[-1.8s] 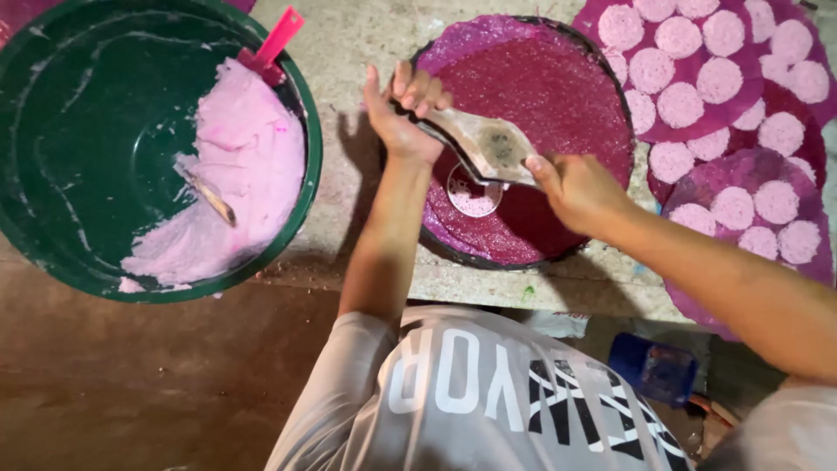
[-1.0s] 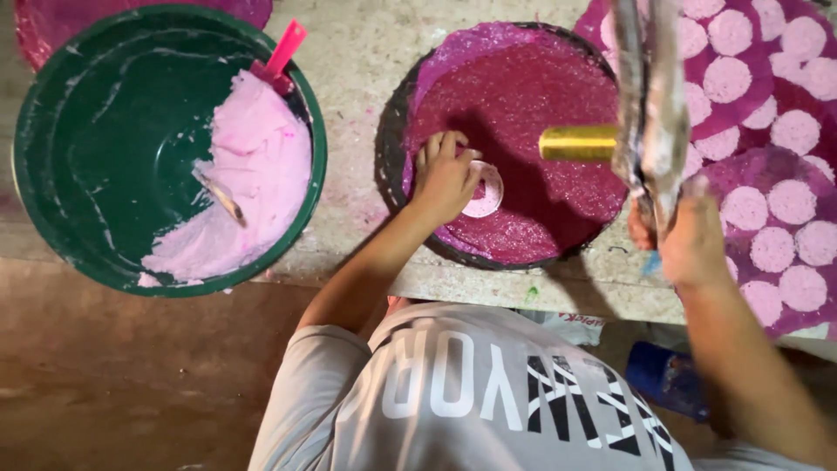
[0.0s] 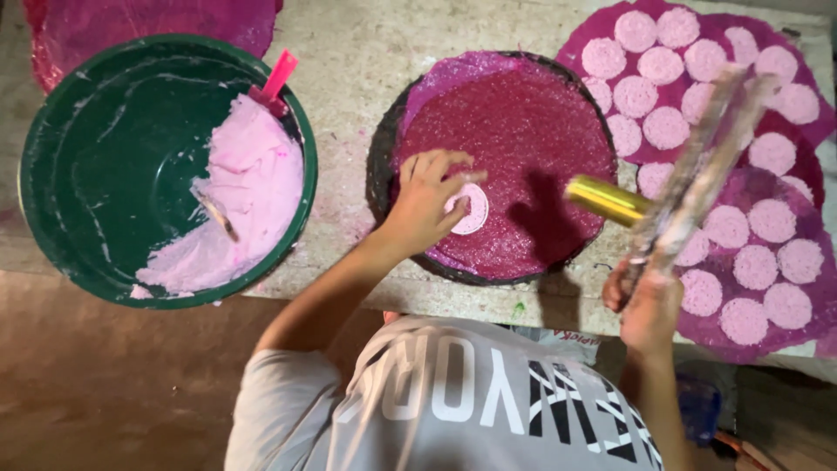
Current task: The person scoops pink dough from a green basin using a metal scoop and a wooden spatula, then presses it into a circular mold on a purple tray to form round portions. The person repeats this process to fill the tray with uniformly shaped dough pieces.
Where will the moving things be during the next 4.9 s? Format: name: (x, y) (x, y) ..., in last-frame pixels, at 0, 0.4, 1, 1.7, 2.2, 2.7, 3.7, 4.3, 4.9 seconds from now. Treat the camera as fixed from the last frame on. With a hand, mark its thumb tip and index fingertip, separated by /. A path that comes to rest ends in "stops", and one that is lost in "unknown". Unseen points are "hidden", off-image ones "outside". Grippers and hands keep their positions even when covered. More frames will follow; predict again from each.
metal dough press with brass barrel: (667, 216) (419, 365) (238, 384) (22, 302) (30, 319) (8, 294) (107, 275) outside outside
wooden-handled spatula: (216, 213) (216, 213) (216, 213) (175, 217) (234, 228) (248, 248) (137, 274) (82, 247) (145, 202)
left hand: (468, 201)/(488, 175) (410, 317)/(416, 303) (206, 392)/(215, 357) (70, 286)/(42, 280) (52, 289)/outside (26, 276)/outside (150, 287)/(94, 247) (37, 272)/outside (21, 253)/outside
right hand: (674, 276)/(620, 268) (477, 378)/(466, 299) (284, 392)/(313, 356) (207, 234)/(186, 208) (257, 234)/(229, 224) (297, 252)/(285, 234) (167, 281)/(153, 270) (162, 254)/(112, 227) (221, 231)/(180, 203)

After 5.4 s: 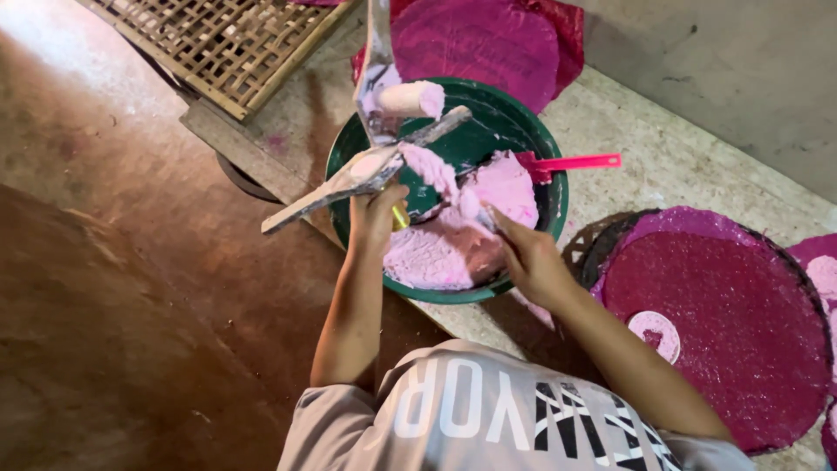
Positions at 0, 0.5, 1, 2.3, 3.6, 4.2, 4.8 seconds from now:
metal dough press with brass barrel: (379, 154) (453, 181) (679, 340) (752, 320) outside outside outside
white ring mold: (653, 339) (653, 339) (653, 339) (653, 339) (682, 284) (665, 278) (690, 312)
wooden-handled spatula: (464, 203) (499, 220) stops
round black tray with purple liner: (713, 327) (713, 327) (713, 327) (713, 327) (713, 327) (722, 319) (747, 319)
left hand: (400, 193)/(391, 170) (461, 231)/(471, 212) (604, 353)/(635, 323) (699, 206)/(722, 220) (674, 311)/(692, 245) (651, 301)/(658, 294) (715, 324)/(719, 280)
right hand: (502, 242)/(492, 206) (546, 209)/(547, 145) (810, 415)/(822, 328) (802, 371)/(749, 406) outside outside outside/(790, 400)

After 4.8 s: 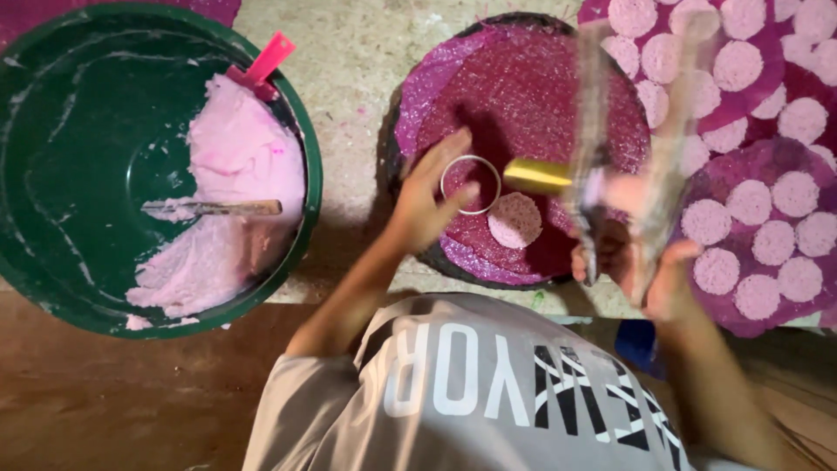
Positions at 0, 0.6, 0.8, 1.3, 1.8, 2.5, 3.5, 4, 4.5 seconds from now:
metal dough press with brass barrel: (615, 190) (488, 152) (491, 161) (487, 147) (500, 143) (515, 157) (539, 286) (541, 463) (376, 387)
white ring mold: (469, 184) (471, 188) (471, 188) (471, 188) (471, 188) (471, 195) (472, 148) stops
left hand: (486, 194)/(474, 139) (348, 78)/(383, 88) (362, 94)/(386, 103) (370, 72)/(389, 85) (384, 75)/(404, 83) (454, 166)/(439, 116) (536, 334)/(582, 268) (505, 456)/(511, 439) (381, 445)/(419, 408)
right hand: (696, 243)/(586, 220) (543, 157)/(551, 214) (538, 169)/(554, 225) (530, 159)/(536, 188) (542, 154)/(565, 204) (580, 193)/(535, 199) (595, 361)/(614, 303) outside (552, 302)/(558, 301)

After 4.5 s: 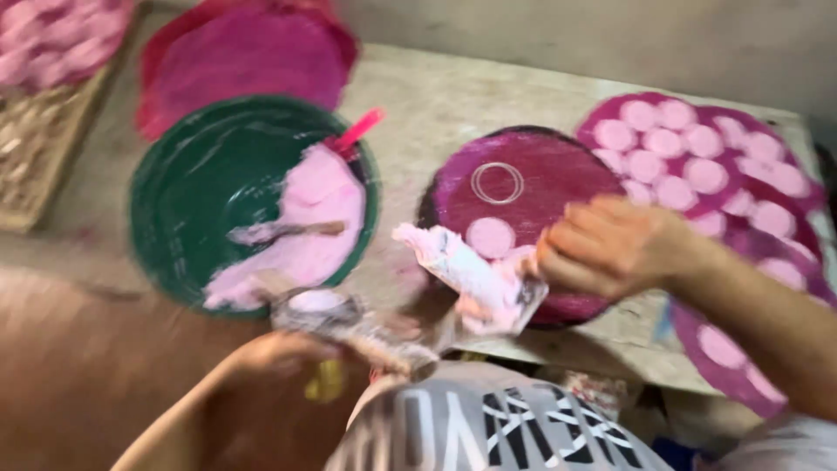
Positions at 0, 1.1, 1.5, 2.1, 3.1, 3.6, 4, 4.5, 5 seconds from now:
metal dough press with brass barrel: (412, 307) (166, 268) (146, 263) (225, 288) (220, 286) (103, 243) (138, 226) (166, 244) (137, 245)
wooden-handled spatula: (288, 232) (333, 221) (337, 282) (285, 288) (262, 284) (243, 297) (241, 267) (287, 222) (285, 229)
left hand: (408, 363)/(440, 347) (190, 255)/(153, 236) (177, 253)/(127, 230) (249, 306)/(225, 261) (232, 286)/(192, 239) (132, 243)/(50, 218) (170, 245)/(121, 219) (184, 283)/(181, 261) (155, 289)/(163, 260)
right hand: (544, 245)/(547, 240) (355, 233)/(341, 224) (368, 275)/(350, 271) (318, 301)/(299, 280) (295, 290)/(272, 270) (300, 309)/(267, 283) (293, 285)/(265, 261) (330, 241)/(308, 217) (339, 244)/(310, 223)

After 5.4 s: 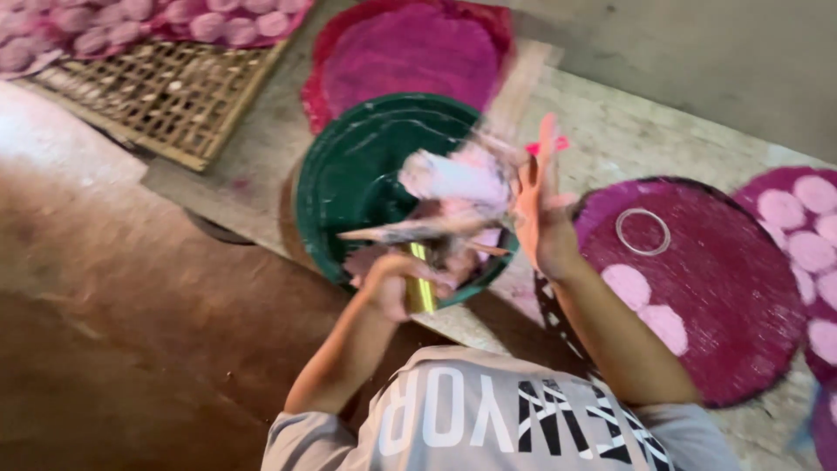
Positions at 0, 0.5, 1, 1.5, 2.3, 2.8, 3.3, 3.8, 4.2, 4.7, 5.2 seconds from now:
metal dough press with brass barrel: (438, 216) (622, 321) (670, 303) (823, 352) (817, 347) (674, 297) (703, 249) (681, 252) (681, 228) (686, 234) (668, 227)
white ring mold: (642, 232) (642, 232) (642, 232) (642, 232) (623, 257) (634, 261) stops
round black tray with purple liner: (687, 290) (687, 290) (687, 290) (648, 274) (677, 251) stops
left hand: (429, 272)/(457, 251) (601, 343)/(616, 318) (635, 320)/(661, 287) (546, 234)/(545, 224) (608, 288)/(625, 217) (618, 178)/(692, 186) (625, 164)/(643, 161) (605, 174)/(624, 176) (614, 146)/(630, 154) (615, 154)/(634, 159) (608, 142)/(642, 147)
right hand: (556, 206)/(532, 132) (697, 365)/(721, 315) (717, 397)/(667, 338) (779, 433)/(756, 356) (777, 426)/(758, 351) (737, 349)/(657, 353) (760, 270)/(711, 316) (727, 275)/(713, 329) (718, 255)/(708, 297) (719, 257)/(715, 304) (708, 254)/(683, 281)

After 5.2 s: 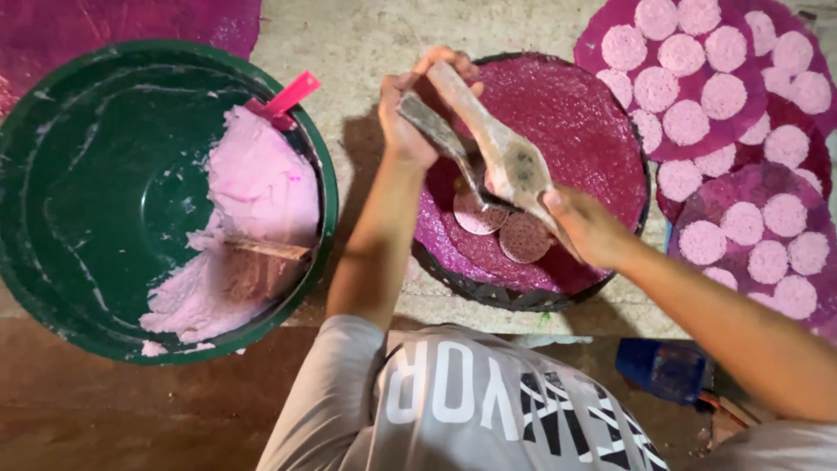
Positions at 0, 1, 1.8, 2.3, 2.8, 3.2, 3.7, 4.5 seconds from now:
metal dough press with brass barrel: (504, 167) (605, 168) (470, 133) (466, 118) (481, 109) (466, 119) (610, 154) (488, 322)
white ring mold: (480, 207) (468, 150) (464, 156) (464, 156) (464, 156) (464, 156) (458, 154) (500, 121)
left hand: (404, 73)/(448, 69) (480, 169)/(454, 79) (361, 73)/(385, 86) (359, 42)/(383, 63) (379, 39)/(400, 56) (358, 44)/(393, 57) (477, 176)/(445, 122) (497, 334)/(527, 306)
right hand: (549, 191)/(537, 215) (666, 223)/(589, 207) (517, 137)/(537, 184) (507, 128)/(517, 150) (528, 119)/(541, 155) (512, 127)/(515, 158) (641, 226)/(583, 214) (545, 392)/(566, 350)

